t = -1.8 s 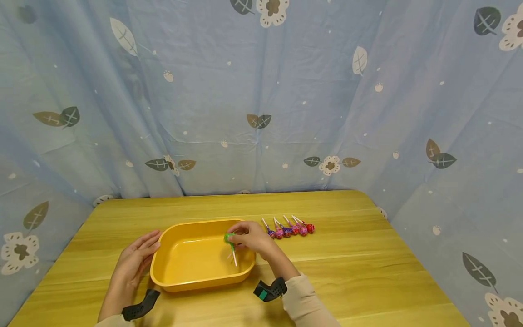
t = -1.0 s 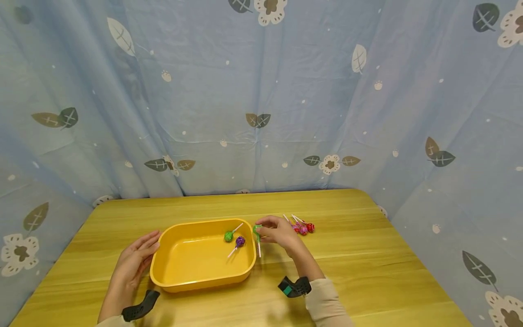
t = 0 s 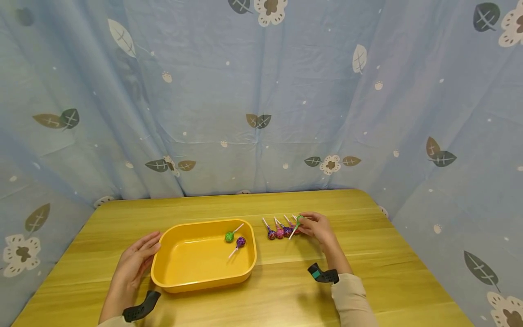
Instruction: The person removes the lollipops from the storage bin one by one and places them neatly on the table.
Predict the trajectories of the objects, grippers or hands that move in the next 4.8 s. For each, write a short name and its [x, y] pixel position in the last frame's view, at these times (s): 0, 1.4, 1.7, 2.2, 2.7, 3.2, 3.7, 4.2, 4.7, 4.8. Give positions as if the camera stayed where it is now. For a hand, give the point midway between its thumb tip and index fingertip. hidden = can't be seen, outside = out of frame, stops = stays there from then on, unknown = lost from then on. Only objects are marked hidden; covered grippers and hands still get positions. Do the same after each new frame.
green lollipop: [298, 222] [320, 223] stops
right hand: [298, 217] [320, 221] [319, 221] [319, 223] [318, 224] [319, 221] [293, 217] [253, 222] [233, 234] [233, 237]

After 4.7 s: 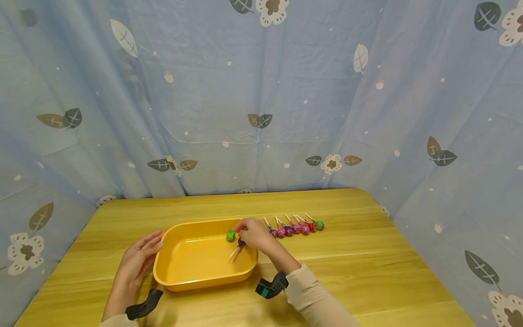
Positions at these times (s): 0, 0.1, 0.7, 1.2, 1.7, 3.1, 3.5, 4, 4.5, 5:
purple lollipop: [241, 243] [241, 243] [240, 252] [239, 259] [233, 265] [241, 247] [244, 243] [256, 236] [270, 233] [291, 230]
right hand: [235, 233] [234, 236] [236, 241] [234, 248] [232, 265] [236, 246] [240, 242] [251, 232] [268, 229] [290, 227]

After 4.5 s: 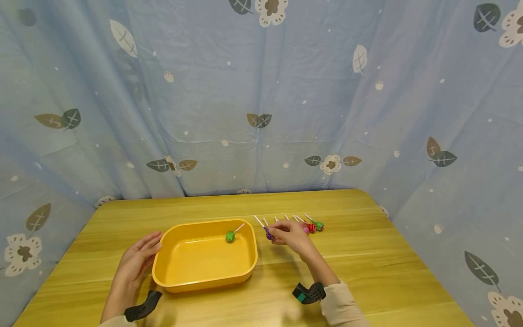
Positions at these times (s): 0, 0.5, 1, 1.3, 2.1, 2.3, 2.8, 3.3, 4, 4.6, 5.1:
purple lollipop: [270, 234] [290, 231] [315, 226] [324, 224] stops
right hand: [267, 230] [290, 228] [314, 221] [323, 219] [325, 223] [325, 223] [325, 221] [326, 220] [308, 216] [263, 221] [234, 232]

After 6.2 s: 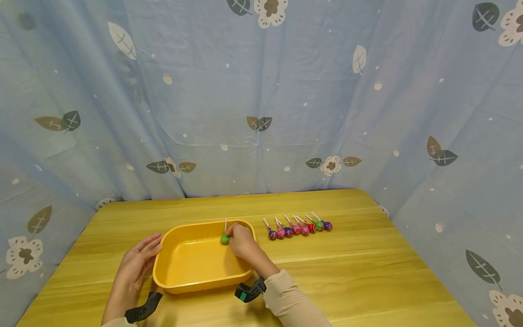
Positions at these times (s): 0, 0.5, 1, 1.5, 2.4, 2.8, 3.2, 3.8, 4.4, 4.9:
green lollipop: [225, 239] [218, 241] [213, 244] [211, 249] [216, 243] [224, 235] [241, 227] [265, 229] [291, 226] [312, 220]
right hand: [227, 238] [218, 239] [210, 242] [207, 248] [212, 242] [220, 233] [238, 225] [263, 226] [289, 223] [312, 217]

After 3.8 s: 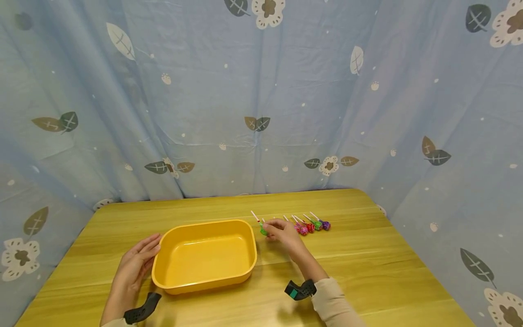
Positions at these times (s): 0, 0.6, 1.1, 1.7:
green lollipop: [264, 229] [290, 226] [311, 219] [331, 219]
right hand: [262, 226] [288, 222] [310, 216] [331, 215]

